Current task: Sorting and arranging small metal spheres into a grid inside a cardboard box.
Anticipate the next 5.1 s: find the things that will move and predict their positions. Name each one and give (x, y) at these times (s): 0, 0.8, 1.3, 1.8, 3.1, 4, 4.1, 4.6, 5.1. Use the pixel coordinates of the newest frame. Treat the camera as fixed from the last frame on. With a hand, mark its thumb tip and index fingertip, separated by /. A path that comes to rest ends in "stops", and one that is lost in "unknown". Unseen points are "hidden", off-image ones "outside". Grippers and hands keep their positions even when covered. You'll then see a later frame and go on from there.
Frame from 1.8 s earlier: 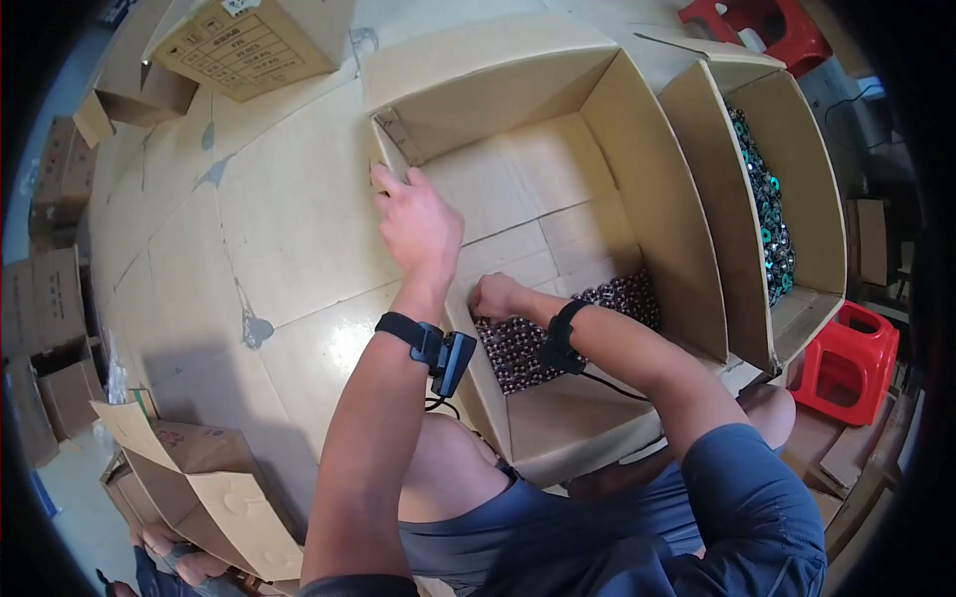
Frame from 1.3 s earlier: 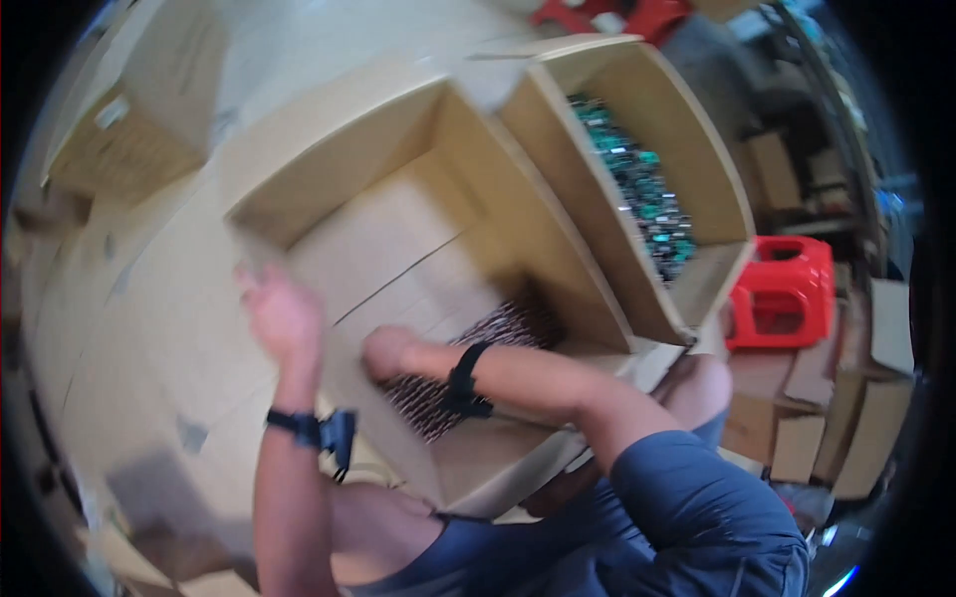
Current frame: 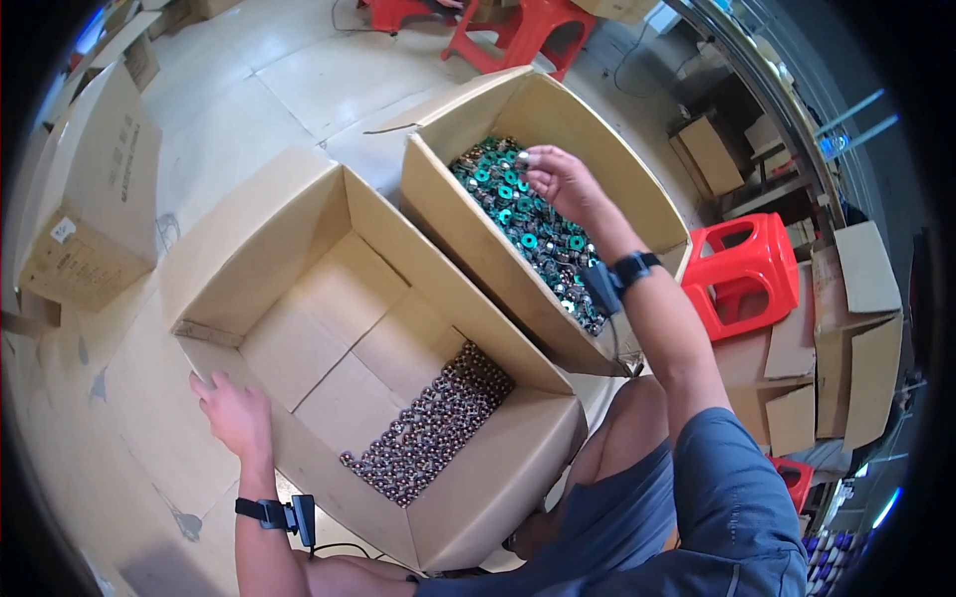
small shiny metal ball part: (524, 160) (351, 435) (342, 438) (360, 423) (359, 441) (359, 441) (359, 441) (359, 441) hidden
small shiny metal ball part: hidden hidden hidden hidden (599, 206) (458, 229) (419, 277) (374, 422) (369, 426)
left hand: (242, 393)/(222, 379) (250, 378)/(234, 369) (247, 377)/(232, 371) (247, 371)/(231, 366) (243, 379)/(223, 367) (247, 377)/(227, 371) (248, 376)/(228, 370) (241, 369)/(230, 365) (248, 371)/(231, 362)
right hand: (535, 156)/(529, 150) (343, 428)/(348, 426) (346, 439)/(338, 433) (366, 418)/(360, 418) (591, 219)/(595, 211) (475, 236)/(467, 217) (442, 276)/(433, 260) (370, 418)/(372, 410) (357, 420)/(364, 410)

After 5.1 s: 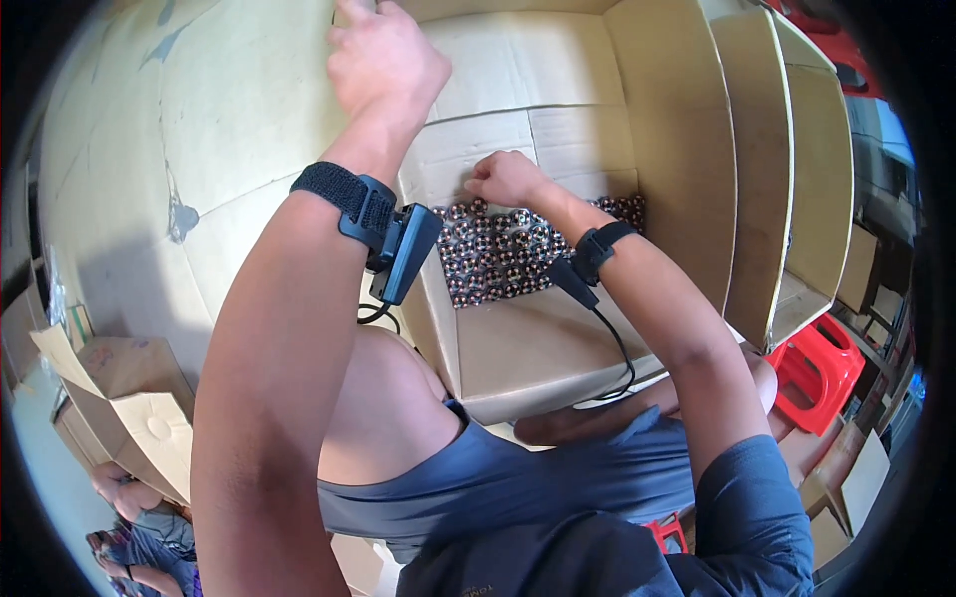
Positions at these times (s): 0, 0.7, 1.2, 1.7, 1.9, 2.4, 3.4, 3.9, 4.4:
small shiny metal ball part: hidden hidden hidden (784, 204) (827, 178) (523, 183) (477, 203) (517, 201) hidden
left hand: (416, 41)/(394, 23) (401, 55)/(375, 30) (393, 57)/(369, 33) (403, 56)/(378, 36) (411, 51)/(387, 33) (409, 48)/(381, 32) (416, 46)/(384, 28) (417, 44)/(385, 27) (388, 56)/(361, 30)
right hand: (467, 188)/(477, 184) (784, 172)/(786, 176) (765, 209)/(769, 206) (775, 201)/(787, 207) (831, 186)/(832, 183) (521, 177)/(521, 173) (491, 199)/(471, 195) (819, 103)/(810, 86) (758, 231)/(763, 222)

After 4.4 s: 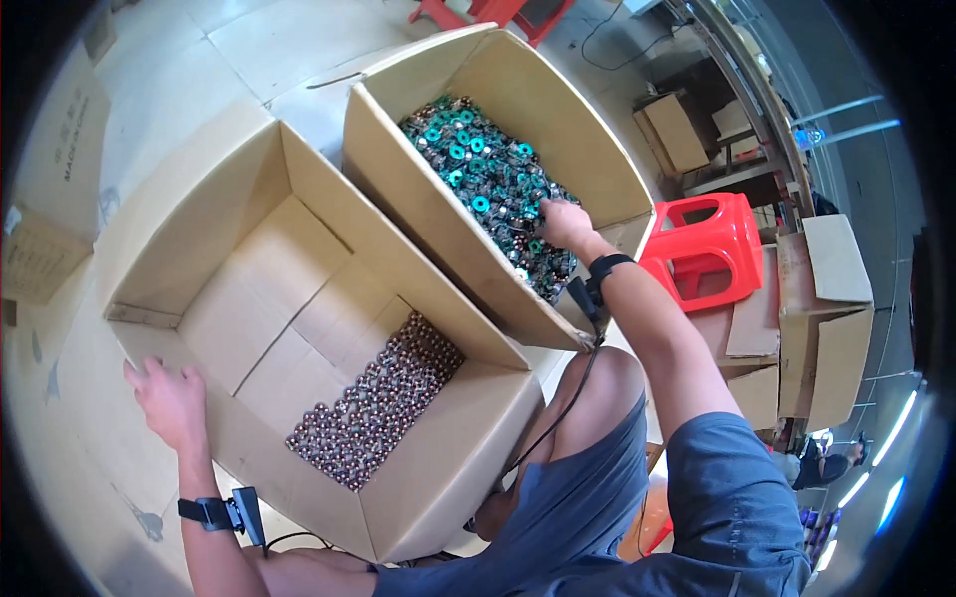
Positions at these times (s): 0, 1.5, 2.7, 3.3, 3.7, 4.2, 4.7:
small shiny metal ball part: (541, 209) (340, 376) (326, 395) stops
small shiny metal ball part: hidden hidden hidden hidden (537, 225) (540, 224) (361, 309)
right hand: (543, 229)/(543, 216) (327, 382)/(328, 373) (551, 239)/(561, 225) (539, 235)/(544, 227) (537, 236)/(540, 228) (545, 229)/(549, 226) (380, 299)/(382, 290)

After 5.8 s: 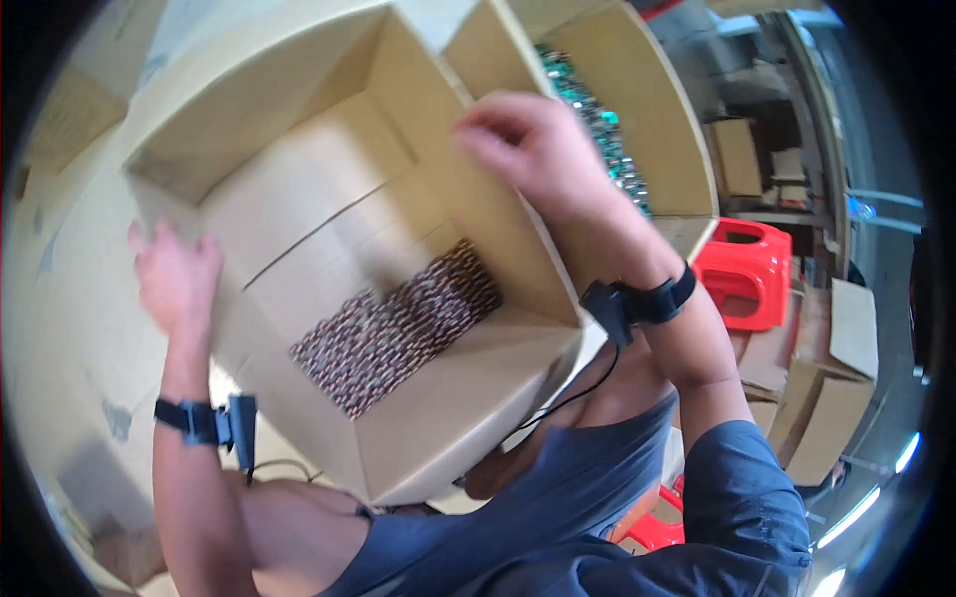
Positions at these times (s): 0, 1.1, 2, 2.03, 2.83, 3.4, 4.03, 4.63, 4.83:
small shiny metal ball part: hidden (629, 89) (387, 281) (383, 286) (383, 286) (383, 286) hidden hidden hidden
small shiny metal ball part: hidden hidden hidden hidden (622, 173) (566, 121) (400, 252) (405, 267) (396, 275)
left hand: (198, 243)/(171, 231) (196, 236)/(173, 228) (209, 222)/(180, 217) (211, 221)/(182, 216) (193, 241)/(166, 227) (198, 236)/(171, 229) (203, 227)/(174, 227) (206, 222)/(176, 214) (196, 239)/(166, 229)
right hand: (479, 140)/(477, 132) (619, 103)/(630, 86) (398, 271)/(375, 257) (398, 266)/(375, 252) (618, 192)/(625, 184) (576, 139)/(576, 123) (416, 260)/(406, 249) (414, 261)/(401, 256) (489, 126)/(484, 115)

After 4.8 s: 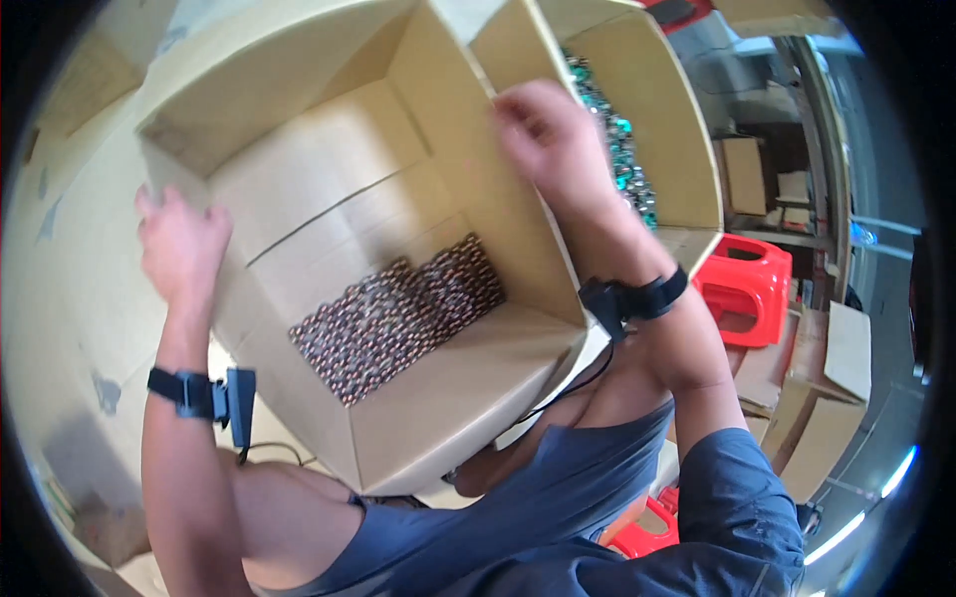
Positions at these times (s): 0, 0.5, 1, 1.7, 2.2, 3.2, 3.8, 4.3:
small shiny metal ball part: hidden (628, 171) (678, 60) (431, 248) (425, 250) (421, 256) (421, 256) hidden
small shiny metal ball part: hidden hidden hidden hidden hidden (617, 188) (648, 73) (438, 237)
left hand: (204, 212)/(174, 200) (202, 214)/(177, 200) (205, 208)/(178, 198) (211, 205)/(187, 197) (220, 195)/(191, 188) (206, 208)/(179, 193) (208, 207)/(177, 199) (214, 202)/(185, 196)
right hand: (508, 121)/(504, 110) (621, 176)/(629, 172) (673, 65)/(683, 63) (425, 240)/(424, 234) (413, 239)/(426, 234) (610, 186)/(617, 186) (669, 74)/(649, 63) (439, 221)/(436, 222)

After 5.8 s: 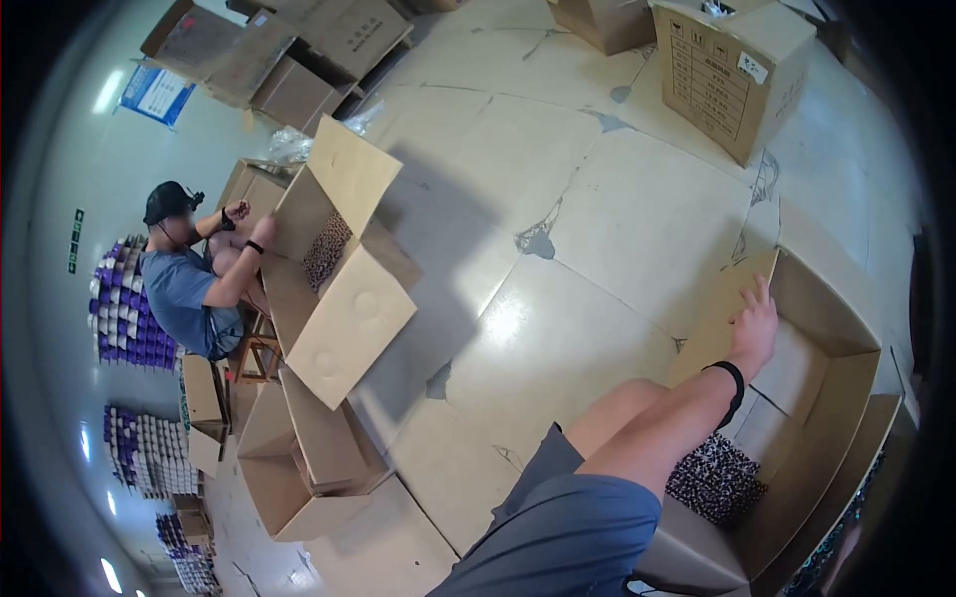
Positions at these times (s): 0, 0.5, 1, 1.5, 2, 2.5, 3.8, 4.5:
left hand: (751, 320)/(749, 293) (742, 323)/(738, 298) (762, 326)/(758, 297) (761, 326)/(757, 296) (765, 327)/(758, 300) (766, 325)/(760, 300) (770, 328)/(762, 301) (762, 327)/(757, 296)

